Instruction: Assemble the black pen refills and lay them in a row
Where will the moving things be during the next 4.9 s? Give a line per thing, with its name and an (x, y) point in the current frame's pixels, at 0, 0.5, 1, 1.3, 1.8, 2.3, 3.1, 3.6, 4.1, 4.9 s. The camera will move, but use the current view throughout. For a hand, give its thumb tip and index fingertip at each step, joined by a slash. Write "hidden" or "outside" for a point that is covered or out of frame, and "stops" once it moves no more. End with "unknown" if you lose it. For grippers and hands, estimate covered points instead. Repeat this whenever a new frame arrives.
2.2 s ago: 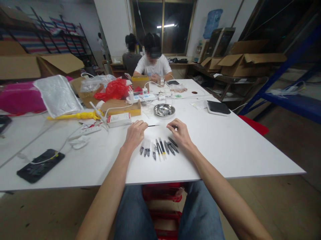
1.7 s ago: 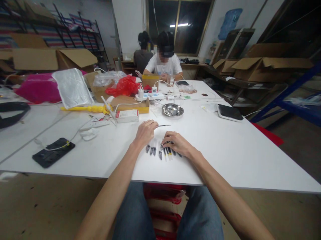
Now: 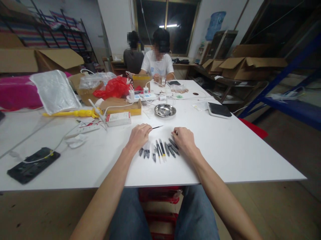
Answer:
black pen refill: (156, 127) (158, 129) (170, 126) (168, 134) (165, 144) (164, 146) (164, 146) (164, 146) (163, 145) (164, 143)
left hand: (151, 129)/(152, 132) (153, 130)/(153, 133) (151, 129)/(151, 129) (146, 130)/(145, 130) (141, 133)/(142, 133) (141, 136)/(143, 136) (145, 132)/(142, 138) (142, 134)/(143, 138) (140, 138)/(144, 138) (140, 142)/(143, 136)
right hand: (174, 133)/(174, 135) (169, 129)/(170, 133) (176, 121)/(175, 123) (170, 124)/(171, 126) (161, 134)/(161, 133) (165, 131)/(165, 134) (177, 123)/(174, 128) (169, 137)/(167, 134) (163, 151)/(160, 140) (164, 144)/(162, 135)

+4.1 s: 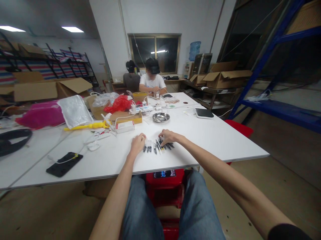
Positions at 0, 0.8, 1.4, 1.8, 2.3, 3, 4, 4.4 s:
black pen refill: (161, 142) (162, 140) (162, 128) (162, 125) (164, 124) (158, 128) (155, 128) (155, 128)
clear pen barrel with black clicker: hidden hidden (143, 141) (150, 126) (151, 127) stops
left hand: (143, 138)/(146, 139) (144, 142)/(145, 137) (145, 140)/(145, 140) (151, 128)/(152, 127) (154, 129)/(155, 128) (156, 130)/(156, 129) stops
right hand: (162, 147)/(159, 139) (162, 141)/(160, 134) (165, 124)/(167, 124) (166, 122)/(168, 123) (169, 121)/(171, 122) (162, 126)/(163, 129) (155, 148)/(158, 144) (158, 135)/(160, 135)

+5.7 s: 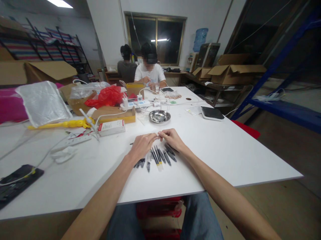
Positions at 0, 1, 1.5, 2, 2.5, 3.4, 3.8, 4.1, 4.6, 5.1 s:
clear pen barrel with black clicker: (140, 141) (139, 141) (147, 139) (144, 136) (146, 138) (151, 133) (152, 135) (149, 136) stops
black pen grip section: hidden (165, 134) (163, 135) (160, 136) (161, 135) (161, 132) (158, 134) stops
left hand: (157, 138)/(157, 140) (154, 138)/(155, 139) (155, 139)/(157, 139) (156, 143)/(162, 123) (157, 146)/(161, 121) (149, 135)/(150, 136) (150, 135)/(151, 137) (150, 137)/(150, 137) stops
right hand: (158, 132)/(160, 141) (160, 136)/(159, 137) (158, 137)/(157, 137) (155, 138)/(153, 137) (157, 137)/(153, 136) (157, 133)/(157, 128) (159, 130)/(158, 132) (159, 133)/(160, 138) stops

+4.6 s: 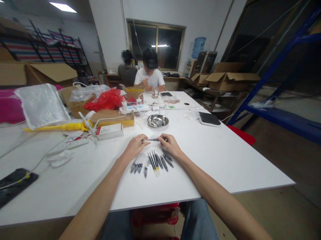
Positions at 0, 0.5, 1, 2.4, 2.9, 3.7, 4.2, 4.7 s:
black pen refill: hidden hidden (157, 160) (157, 160) (157, 160) (157, 160) (157, 159) (160, 148)
left hand: (149, 142)/(148, 142) (149, 143)/(148, 142) (150, 142)/(151, 143) (136, 157)/(136, 158) (135, 157)/(133, 159) (135, 157)/(136, 159) (136, 157)/(136, 159) (134, 154)/(136, 148)
right hand: (157, 138)/(159, 143) (157, 137)/(158, 144) (158, 140)/(157, 139) (151, 154)/(155, 153) (152, 164)/(154, 151) (156, 169)/(155, 153) (154, 170)/(154, 153) (157, 144)/(159, 139)

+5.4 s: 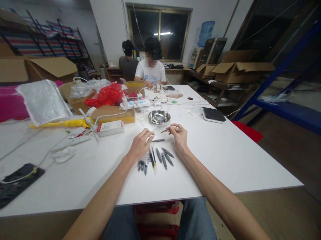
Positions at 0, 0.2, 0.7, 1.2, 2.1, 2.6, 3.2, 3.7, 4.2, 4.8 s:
black pen refill: (165, 131) (164, 132) (154, 135) (155, 138) (150, 134) (151, 134) (150, 133) (153, 137) stops
right hand: (169, 126)/(171, 126) (169, 126)/(171, 126) (158, 132)/(161, 138) (155, 135)/(159, 142) (147, 161)/(148, 156) (148, 159)/(148, 154) (149, 155)/(150, 156) (159, 135)/(158, 135) (158, 135)/(157, 136) (157, 137)/(156, 137)

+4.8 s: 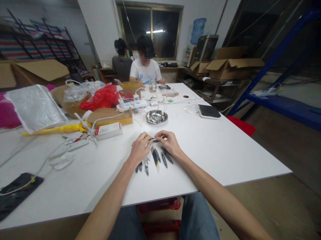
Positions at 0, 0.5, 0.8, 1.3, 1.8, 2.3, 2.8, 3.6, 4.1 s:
clear pen barrel with black clicker: (148, 141) (149, 143) (142, 145) (142, 145) (142, 145) (148, 144) (146, 141) (150, 140) (151, 143)
black pen grip section: (168, 157) (168, 157) (168, 157) (163, 139) (165, 135) (159, 141) (159, 142) (159, 139) (158, 142)
left hand: (153, 140)/(154, 140) (155, 141)/(157, 141) (154, 141)/(156, 141) (153, 141)/(154, 144) (154, 141)/(155, 142) (156, 146)/(158, 135) (159, 146)/(162, 129) (154, 142)/(154, 141) (155, 143)/(155, 143)
right hand: (156, 138)/(155, 137) (157, 135)/(157, 142) (162, 143)/(162, 143) (163, 139)/(163, 140) (161, 135)/(159, 135) (154, 143)/(153, 142) (160, 133)/(163, 144) (158, 139)/(158, 140) (158, 140)/(160, 144)

